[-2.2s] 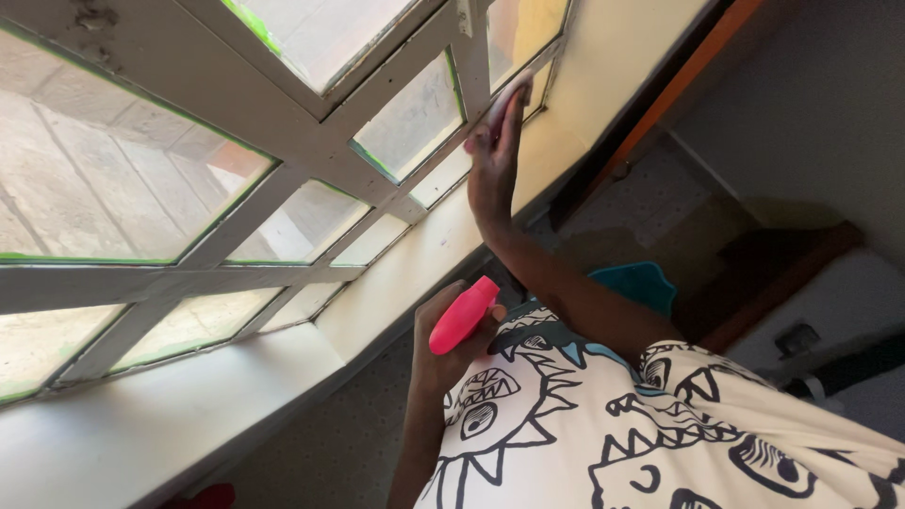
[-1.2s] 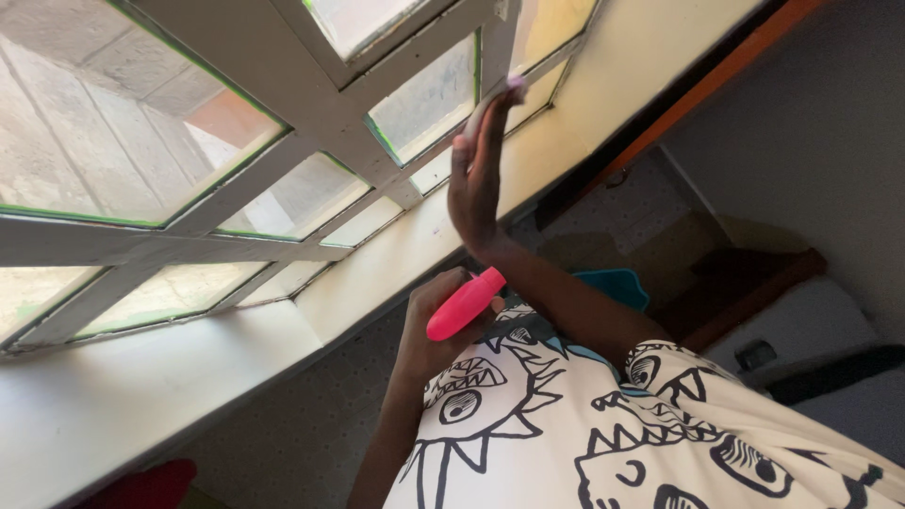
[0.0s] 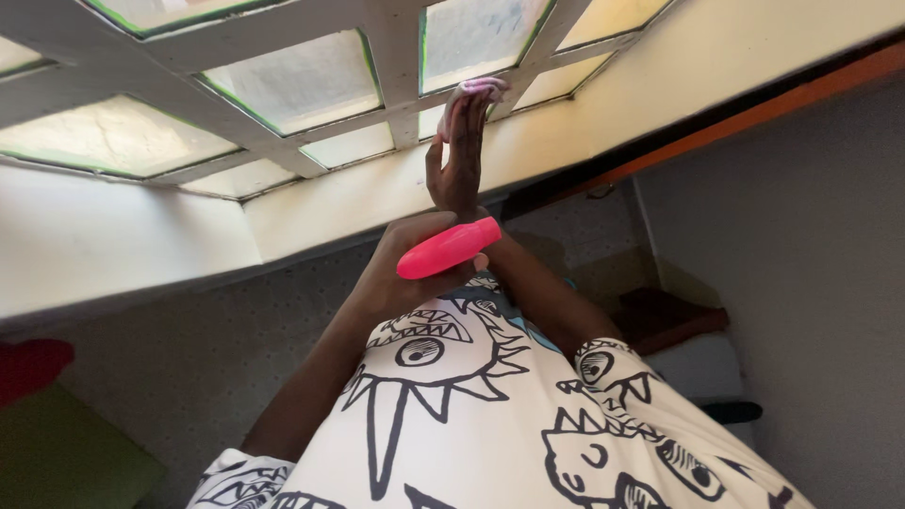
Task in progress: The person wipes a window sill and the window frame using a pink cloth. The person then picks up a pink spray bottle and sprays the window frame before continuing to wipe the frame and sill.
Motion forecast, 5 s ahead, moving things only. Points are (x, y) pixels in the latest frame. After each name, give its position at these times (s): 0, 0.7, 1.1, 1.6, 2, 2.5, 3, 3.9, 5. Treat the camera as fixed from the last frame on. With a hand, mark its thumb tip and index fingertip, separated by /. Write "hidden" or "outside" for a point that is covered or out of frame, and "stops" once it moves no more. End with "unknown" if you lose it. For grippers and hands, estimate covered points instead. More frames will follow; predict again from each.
pink spray bottle: (448, 249) (447, 256) (442, 256) (435, 255) (434, 258) (434, 257) (435, 262) (443, 267) (443, 275)
pink cloth: (468, 99) (490, 89) (434, 57) (436, 112) (418, 114) (430, 75) (421, 73) outside (507, 10)
left hand: (484, 267)/(467, 253) (482, 271)/(458, 259) (476, 273)/(452, 257) (468, 272)/(452, 253) (465, 273)/(447, 255) (465, 274)/(448, 257) (466, 280)/(449, 260) (471, 289)/(449, 268) (477, 294)/(463, 276)
right hand: (443, 135)/(464, 100) (457, 125)/(480, 92) (402, 100)/(425, 61) (437, 137)/(422, 115) (421, 136)/(407, 114) (416, 119)/(414, 89) (418, 111)/(411, 88) (538, 39)/(574, 11) (491, 43)/(507, 18)

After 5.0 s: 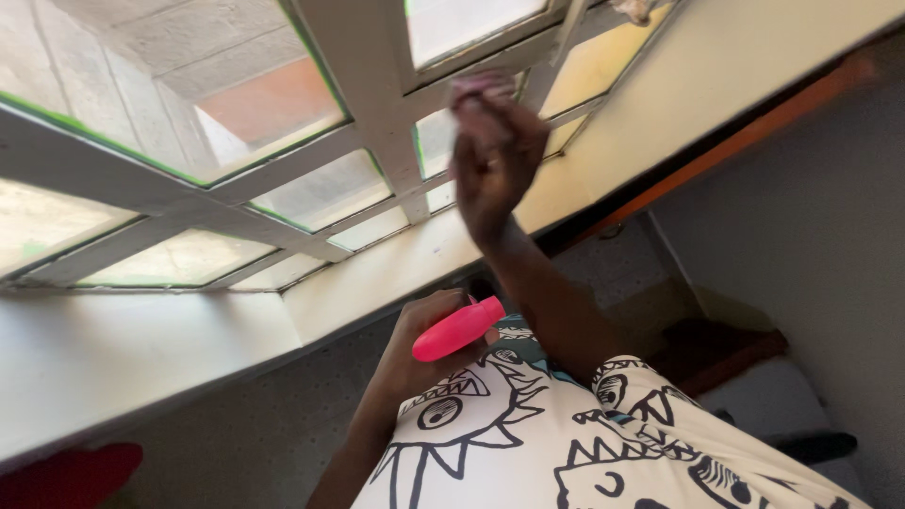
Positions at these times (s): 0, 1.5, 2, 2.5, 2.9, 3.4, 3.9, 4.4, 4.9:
pink spray bottle: (458, 329) (425, 328) (436, 316) (426, 318) (417, 323) (393, 340) (385, 345) (404, 331) (411, 309)
pink cloth: (481, 96) outside outside outside (479, 77) (510, 32) (545, 22) (519, 32) (528, 65)
left hand: (493, 344)/(477, 328) (463, 336)/(438, 329) (465, 330)/(446, 323) (456, 330)/(444, 316) (448, 335)/(429, 328) (426, 351)/(404, 342) (417, 358)/(401, 345) (442, 341)/(425, 331) (448, 319)/(431, 312)
right hand: (472, 123)/(481, 103) (360, 92)/(365, 34) (395, 49)/outside (425, 15)/outside (464, 117)/(469, 70) (494, 82)/(511, 26) (521, 59)/outside (510, 70)/(538, 9) (509, 86)/(503, 60)

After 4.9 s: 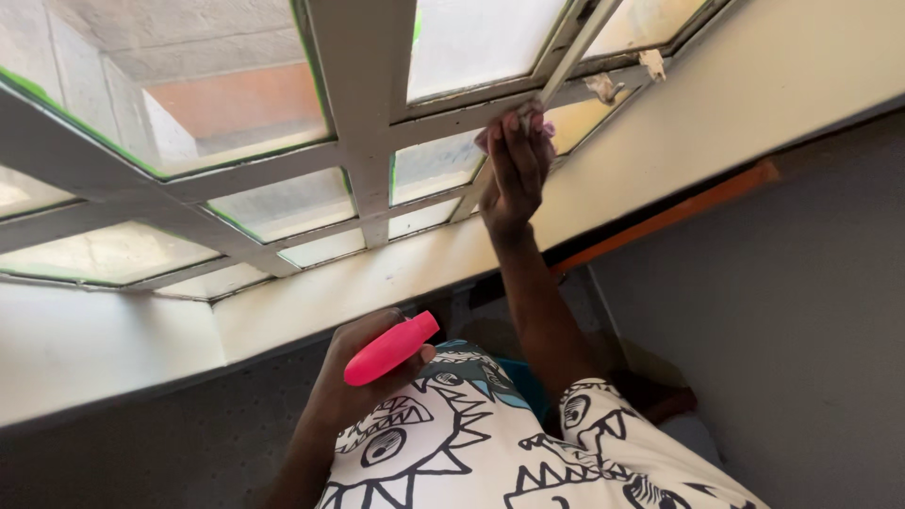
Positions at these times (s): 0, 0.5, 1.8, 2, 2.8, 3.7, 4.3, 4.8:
pink spray bottle: (390, 348) (411, 343) stops
pink cloth: (515, 130) (632, 98) (559, 109) (605, 85) (601, 103) (605, 98) (548, 106) (555, 119)
left hand: (427, 359)/(411, 352) (450, 354)/(431, 347) (450, 350)/(431, 345) (446, 351)/(430, 345) (448, 351)/(428, 347) stops
right hand: (496, 146)/(493, 124) (637, 125)/(636, 96) (553, 130)/(583, 94) (596, 106)/(626, 77) (600, 109)/(612, 87) (608, 107)/(622, 83) (548, 129)/(553, 107) (573, 119)/(572, 103)

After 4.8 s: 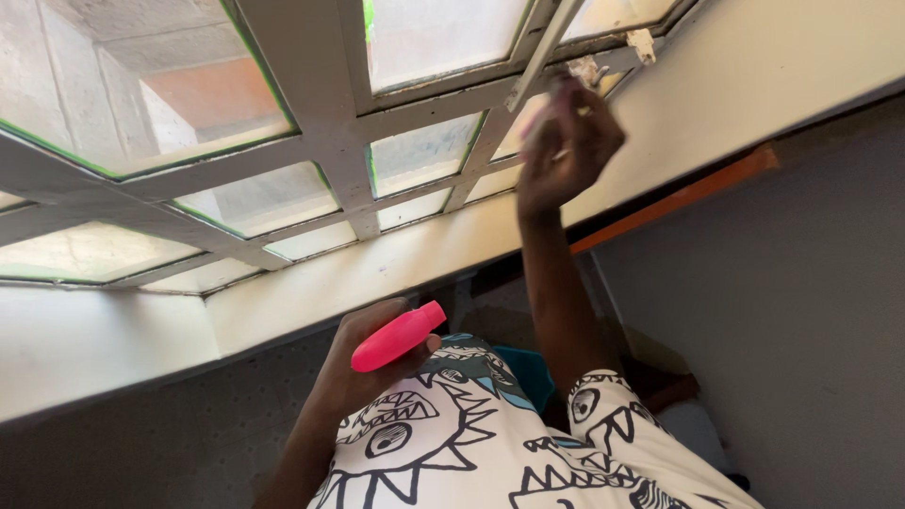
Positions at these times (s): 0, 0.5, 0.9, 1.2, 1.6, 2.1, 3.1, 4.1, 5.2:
pink spray bottle: (397, 336) (399, 336) (396, 336) (399, 341) (402, 348) (403, 355) (403, 350) (397, 346) (394, 344)
pink cloth: (549, 109) (530, 126) (477, 174) (472, 162) (482, 156) (483, 157) (514, 130) (541, 129) (518, 133)
left hand: (435, 348)/(408, 345) (439, 350)/(415, 347) (436, 348)/(412, 344) (439, 351)/(411, 348) (435, 363)/(424, 348) (435, 374)/(426, 356) (436, 369)/(426, 352) (434, 362)/(420, 347) (431, 358)/(407, 351)
right hand: (568, 109)/(567, 92) (544, 122)/(557, 95) (492, 157)/(500, 138) (483, 145)/(503, 130) (496, 138)/(507, 124) (492, 144)/(509, 129) (534, 117)/(540, 98) (555, 116)/(556, 107) (533, 114)/(539, 100)

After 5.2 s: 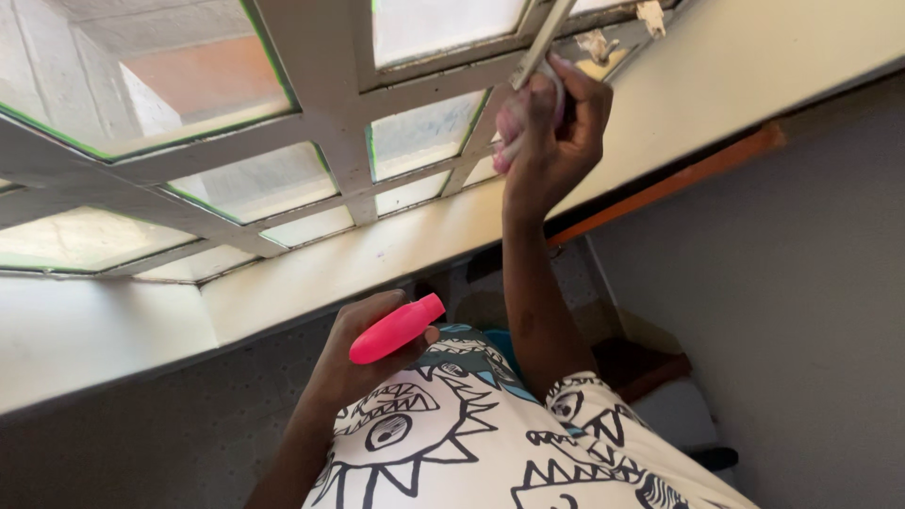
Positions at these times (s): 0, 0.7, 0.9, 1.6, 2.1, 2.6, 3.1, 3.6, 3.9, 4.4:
pink cloth: (523, 113) (499, 129) (524, 103) (517, 134) (565, 113) (590, 74) (622, 87) (619, 94) (570, 118) (552, 143)
right hand: (539, 93)/(545, 79) (511, 92)/(521, 97) (534, 79)/(549, 80) (540, 107)/(544, 94) (590, 94)/(612, 70) (599, 75)/(625, 45) (639, 75)/(658, 60) (624, 89)/(645, 72) (574, 108)/(595, 91) (541, 139)/(563, 127)

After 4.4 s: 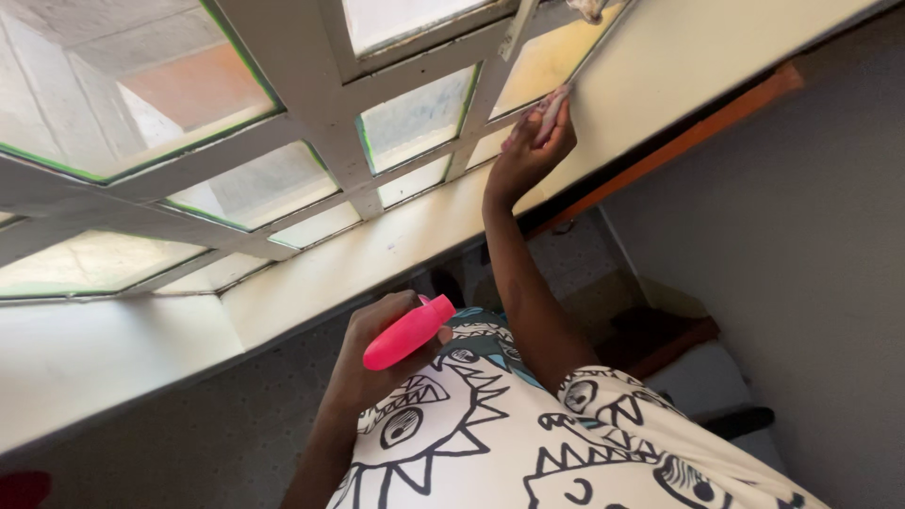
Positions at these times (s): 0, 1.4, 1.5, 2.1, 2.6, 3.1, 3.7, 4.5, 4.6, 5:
pink cloth: (549, 116) (454, 156) (455, 158) (469, 131) (486, 115) (468, 134) (474, 137) (447, 165) (446, 165) (476, 154)
right hand: (537, 113)/(560, 97) (463, 137)/(470, 136) (465, 135)/(468, 137) (473, 123)/(482, 121) (477, 108)/(482, 109) (465, 123)/(471, 121) (479, 130)/(485, 124) (442, 158)/(448, 152) (445, 158)/(452, 153) (483, 137)/(492, 133)

